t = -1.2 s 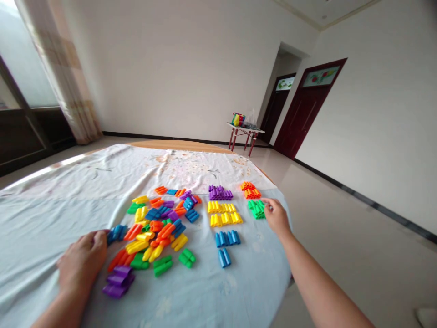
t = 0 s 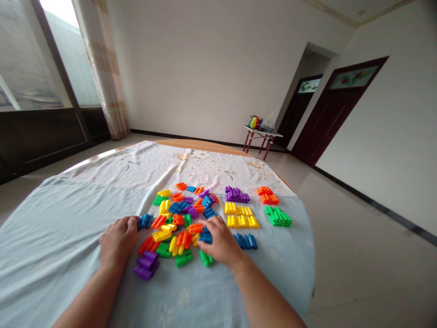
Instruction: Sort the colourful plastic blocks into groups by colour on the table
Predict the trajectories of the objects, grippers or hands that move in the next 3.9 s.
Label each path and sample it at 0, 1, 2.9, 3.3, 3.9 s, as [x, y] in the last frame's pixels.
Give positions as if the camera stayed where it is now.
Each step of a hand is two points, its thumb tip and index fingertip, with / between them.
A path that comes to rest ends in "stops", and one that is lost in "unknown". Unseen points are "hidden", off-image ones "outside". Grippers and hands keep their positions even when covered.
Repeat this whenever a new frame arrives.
blue plastic block: [206, 237] [204, 242] [264, 239] stops
right hand: [201, 243]/[198, 223] [196, 247]/[198, 241] [266, 245]/[266, 235] [262, 243]/[263, 231] [215, 267]/[206, 253]

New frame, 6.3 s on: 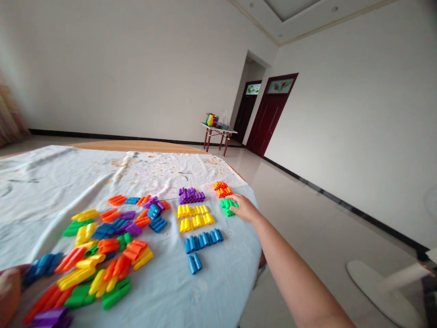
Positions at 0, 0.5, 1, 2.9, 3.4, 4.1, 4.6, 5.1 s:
orange plastic block: [135, 250] [135, 250] [135, 250] [227, 187] [223, 187] [220, 190] stops
right hand: [232, 209]/[224, 199] [236, 208]/[229, 201] [191, 224]/[181, 219] [230, 191]/[225, 185] [226, 193]/[220, 188] [161, 242]/[152, 237] [143, 268]/[139, 260] [148, 262]/[144, 261]

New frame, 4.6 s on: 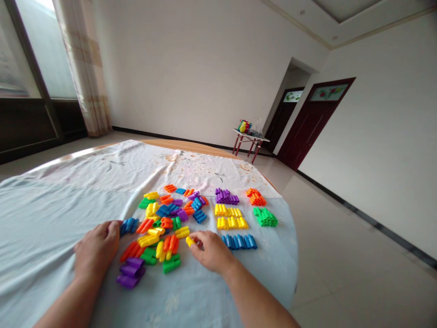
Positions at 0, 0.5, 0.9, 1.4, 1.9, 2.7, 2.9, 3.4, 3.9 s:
yellow plastic block: [190, 241] [192, 242] [196, 240] [195, 246] [220, 209] [236, 210] stops
left hand: [117, 222]/[121, 225] [117, 222]/[122, 225] [117, 222]/[121, 225] [118, 222]/[122, 224] [117, 222]/[121, 225] [118, 223]/[121, 225] [118, 223]/[121, 224] [136, 225]/[138, 223] [173, 255]/[177, 237]
right hand: [191, 247]/[188, 239] [195, 243]/[191, 241] [199, 239]/[195, 230] [191, 260]/[192, 240] [219, 225]/[211, 213] [233, 210]/[226, 202] [210, 228]/[207, 229] [185, 265]/[191, 272] [186, 261]/[190, 268]

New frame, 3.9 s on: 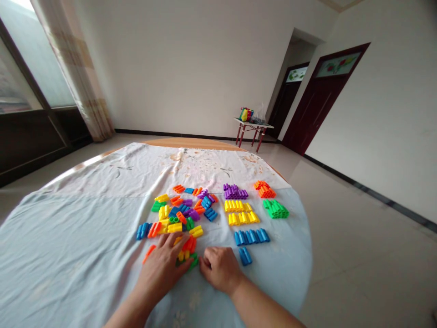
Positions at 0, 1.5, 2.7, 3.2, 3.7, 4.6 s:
orange plastic block: [189, 244] [214, 231] [276, 183] [272, 187] [267, 185] [273, 193]
yellow plastic block: [182, 254] hidden hidden hidden hidden [188, 247]
left hand: [190, 256]/[191, 238] [211, 228]/[209, 221] unknown
right hand: [203, 259]/[207, 265] [212, 243]/[216, 237] [276, 189]/[274, 180] [273, 192]/[268, 186] [268, 188]/[262, 183] [184, 274]/[180, 255]

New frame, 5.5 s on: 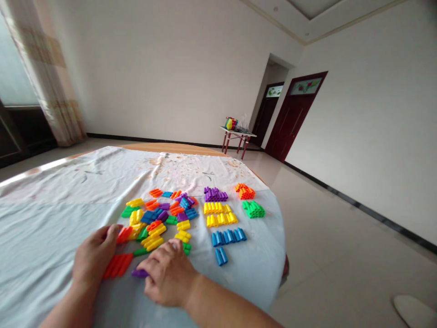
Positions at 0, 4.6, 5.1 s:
purple plastic block: [141, 272] [222, 192] [222, 190]
right hand: [145, 284]/[140, 271] [223, 194]/[219, 191] [225, 192]/[221, 189]

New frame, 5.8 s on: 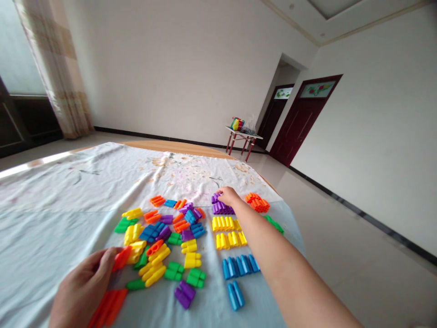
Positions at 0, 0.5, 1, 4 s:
green plastic block: [174, 272] [174, 272] [174, 272] [268, 207]
right hand: [221, 198]/[216, 193] [225, 202]/[218, 196] [222, 199]/[215, 195] [265, 209]/[263, 209]

